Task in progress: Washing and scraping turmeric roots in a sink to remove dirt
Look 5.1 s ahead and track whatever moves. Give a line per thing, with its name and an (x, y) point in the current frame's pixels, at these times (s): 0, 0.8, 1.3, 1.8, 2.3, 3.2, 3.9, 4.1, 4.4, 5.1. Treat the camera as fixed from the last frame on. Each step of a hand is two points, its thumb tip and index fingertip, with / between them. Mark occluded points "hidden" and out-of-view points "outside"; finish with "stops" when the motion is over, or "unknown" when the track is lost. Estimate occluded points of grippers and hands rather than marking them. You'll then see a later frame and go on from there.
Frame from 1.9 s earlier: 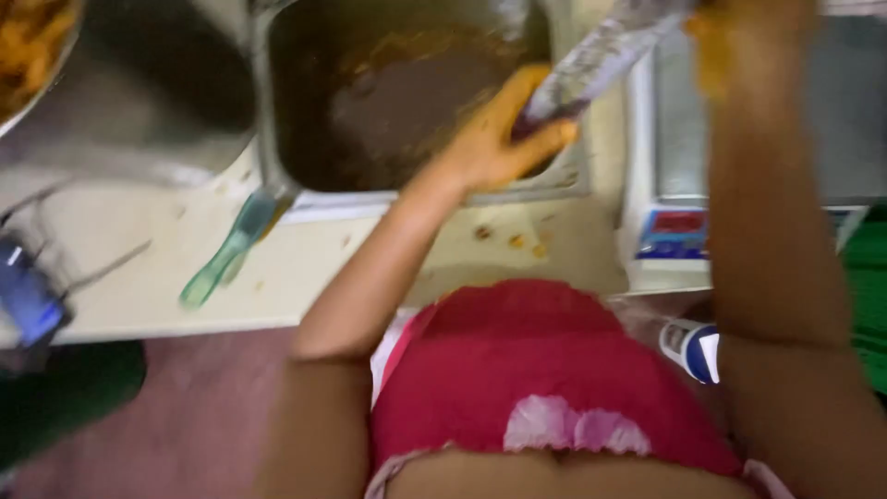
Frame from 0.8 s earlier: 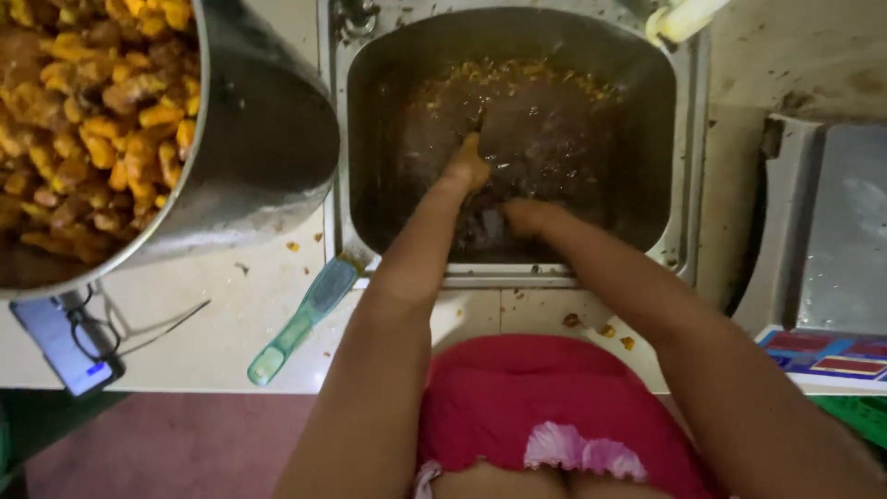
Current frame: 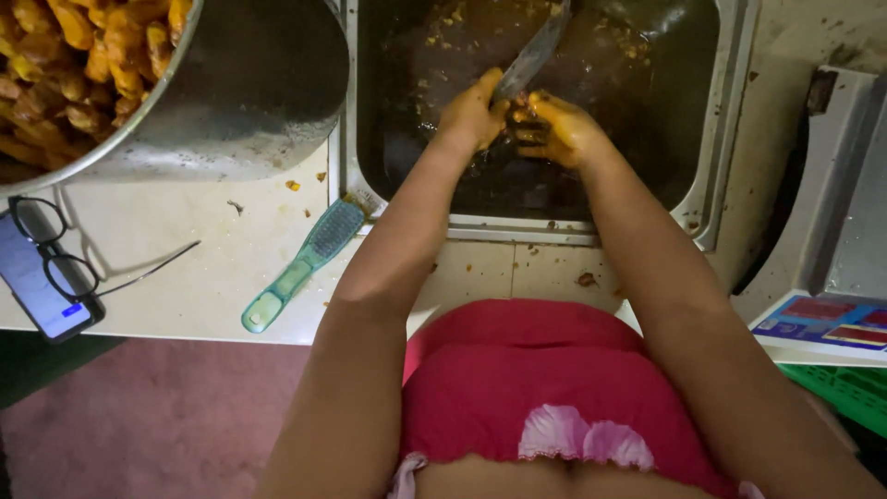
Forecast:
steel kitchen knife: (518, 75) (484, 71) (466, 55) (461, 60) (467, 64) (505, 59) (524, 72) (529, 86) (521, 72) (528, 80)
left hand: (502, 102)/(500, 71) (470, 107)/(465, 95) (458, 96)/(454, 82) (455, 101)/(448, 77) (461, 108)/(450, 72) (498, 91)/(489, 62) (525, 108)/(513, 71) (522, 111)/(519, 86) (528, 109)/(510, 69) (526, 109)/(517, 73)
right hand: (529, 97)/(520, 99) (648, 116)/(619, 106) unknown

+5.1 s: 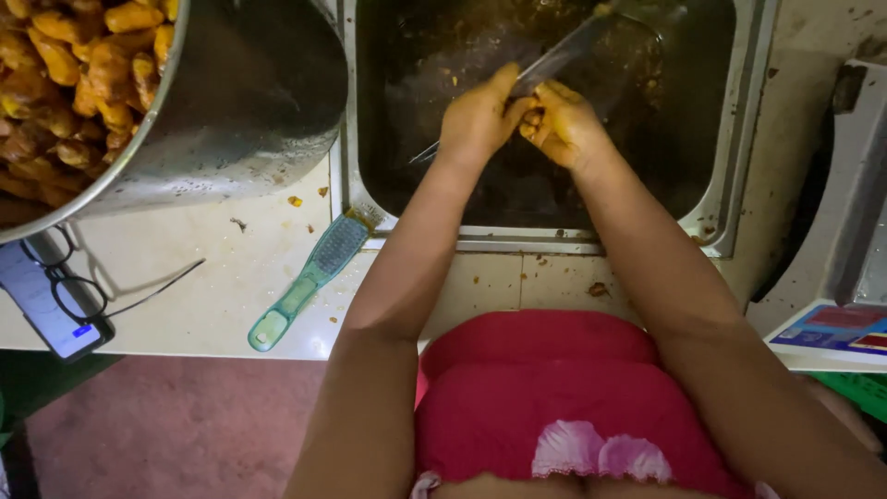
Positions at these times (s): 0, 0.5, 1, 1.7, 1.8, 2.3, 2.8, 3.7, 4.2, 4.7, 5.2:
steel kitchen knife: (531, 76) (516, 68) (528, 78) (528, 73) (525, 73) (546, 79) (539, 87) (522, 51) (514, 71) (514, 78) (516, 78)
knobby turmeric root: (536, 105) (533, 90) (537, 106) (536, 110) (537, 106) (551, 107) (548, 112) (547, 77) (543, 87) stops
left hand: (529, 107)/(519, 70) (532, 101)/(508, 59) (532, 97)/(522, 87) (533, 103)/(532, 83) (529, 99)/(531, 81) (540, 104)/(527, 52) (542, 111)/(529, 63) (518, 64)/(520, 68) (543, 99)/(523, 77) (533, 106)/(513, 63) (539, 102)/(515, 66)
right hand: (531, 86)/(537, 90) (537, 76)/(533, 81) (539, 76)/(532, 87) (543, 76)/(531, 87) (543, 72)/(533, 80) (542, 74)/(543, 70) (535, 81)/(544, 72) (554, 63)/(549, 39) (551, 71)/(540, 70) (539, 86)/(535, 77) (540, 86)/(537, 80)

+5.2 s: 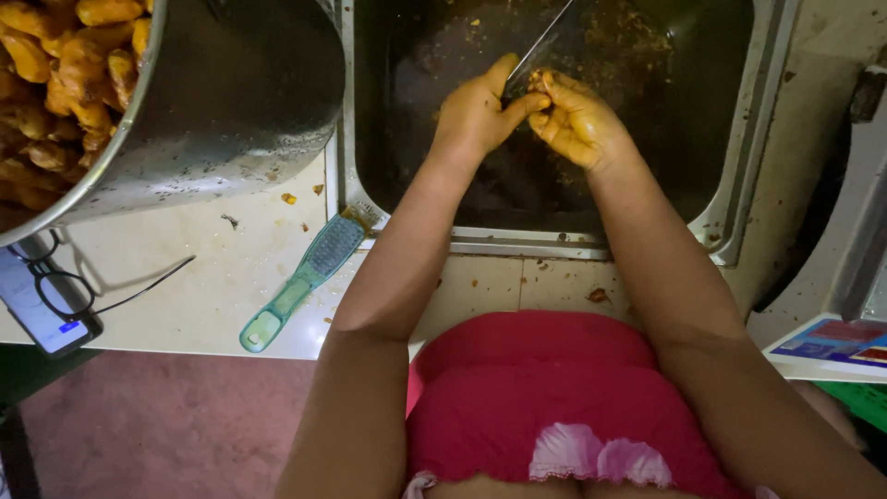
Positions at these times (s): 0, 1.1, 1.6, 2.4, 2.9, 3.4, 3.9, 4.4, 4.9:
steel kitchen knife: (520, 73) (523, 79) (540, 90) (531, 83) (509, 56) (535, 75) (520, 68) (506, 62) (522, 73)
knobby turmeric root: (541, 85) (547, 87) (553, 107) (550, 89) (539, 92) (543, 97) (547, 79) (546, 81) (539, 89)
left hand: (543, 100)/(519, 61) (548, 110)/(522, 66) (546, 109)/(545, 74) (545, 109)/(536, 71) (526, 76)/(522, 63) (526, 105)/(530, 70) (520, 88)/(522, 56) (512, 77)/(515, 54) (520, 90)/(527, 63)

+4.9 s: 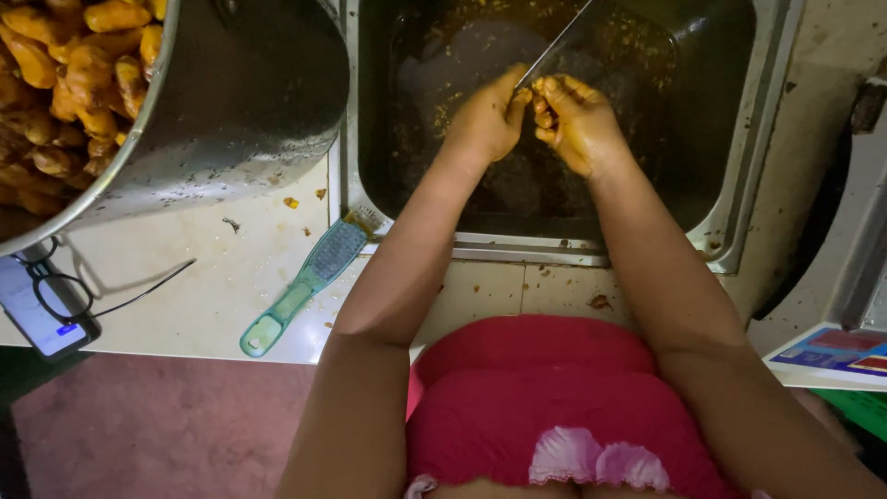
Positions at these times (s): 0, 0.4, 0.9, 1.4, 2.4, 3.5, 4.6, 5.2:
steel kitchen knife: (525, 78) (504, 59) (533, 77) (527, 78) (546, 90) (537, 78) (538, 87) (527, 78)
knobby turmeric root: (542, 94) (552, 87) (543, 95) (549, 88) (556, 114) (552, 104) (556, 110) (559, 99)
left hand: (524, 94)/(531, 68) (514, 77)/(516, 59) (523, 102)/(530, 72) (550, 111)/(518, 61) (547, 107)/(541, 74) (553, 107)/(530, 67) (548, 110)/(535, 80) (538, 96)/(532, 79)
right hand: (545, 81)/(543, 88) (553, 79)/(544, 82) (544, 87)/(535, 94) (554, 72)/(554, 78) (547, 88)/(554, 94) (557, 70)/(553, 73) (554, 74)/(559, 84) (567, 75)/(563, 84)

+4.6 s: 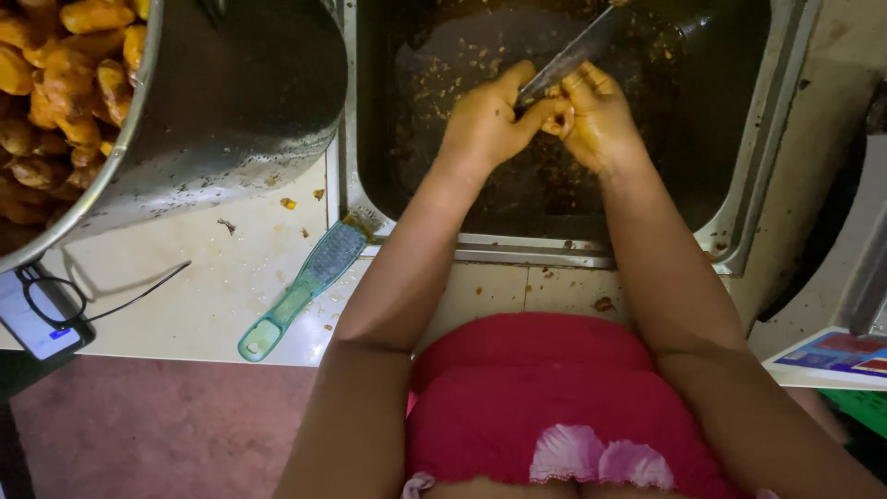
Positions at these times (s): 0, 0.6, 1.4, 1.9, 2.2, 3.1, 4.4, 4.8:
steel kitchen knife: (541, 83) (529, 74) (506, 85) (473, 28) (482, 27) (495, 30) (522, 63) (548, 53)
knobby turmeric root: (559, 107) (561, 94) outside hidden hidden hidden hidden hidden
knobby turmeric root: hidden hidden hidden hidden hidden (571, 97) (553, 105) (577, 90)
left hand: (551, 108)/(537, 76) (541, 93)/(535, 75) (498, 111)/(498, 107) (482, 47)/(474, 28) (486, 56)/(480, 40) (499, 51)/(499, 52) (536, 83)/(533, 78) (560, 97)/(535, 35)
right hand: (557, 69)/(562, 79) (569, 69)/(565, 78) outside unknown

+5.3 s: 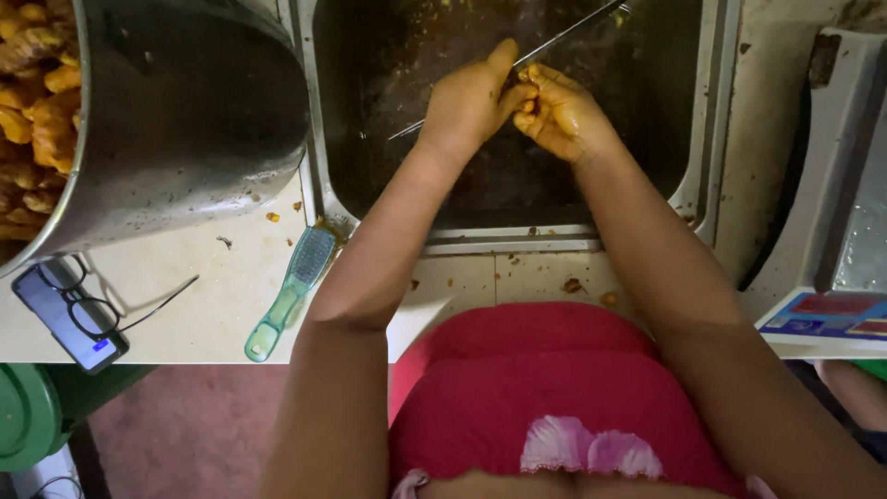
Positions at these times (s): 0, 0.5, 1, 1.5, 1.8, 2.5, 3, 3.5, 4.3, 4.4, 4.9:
steel kitchen knife: (520, 62) (517, 76) (512, 105) (516, 104) (489, 99) (480, 102) (503, 122) (482, 114) (509, 126) (501, 110) (479, 111)
knobby turmeric root: (528, 86) (530, 94) (529, 110) (537, 119) (516, 114) (516, 128) (519, 140) (513, 128) (524, 145) (525, 141) (509, 127)
left hand: (530, 95)/(511, 52) (524, 120)/(501, 83) (522, 151)/(498, 115) (519, 134)/(501, 102) (512, 143)/(477, 110) (504, 150)/(490, 126) (501, 151)/(490, 120) (512, 152)/(478, 109) (507, 154)/(498, 135) (506, 150)/(498, 135) (508, 154)/(475, 122)
right hand: (527, 76)/(531, 71) (538, 91)/(536, 87) (530, 99)/(519, 100) (528, 96)/(528, 93) (522, 111)/(527, 108) (519, 127)/(514, 121) (510, 113)/(511, 113) (518, 115)/(520, 121) (511, 121)/(519, 120) (513, 128)/(515, 133) (520, 117)/(519, 118)

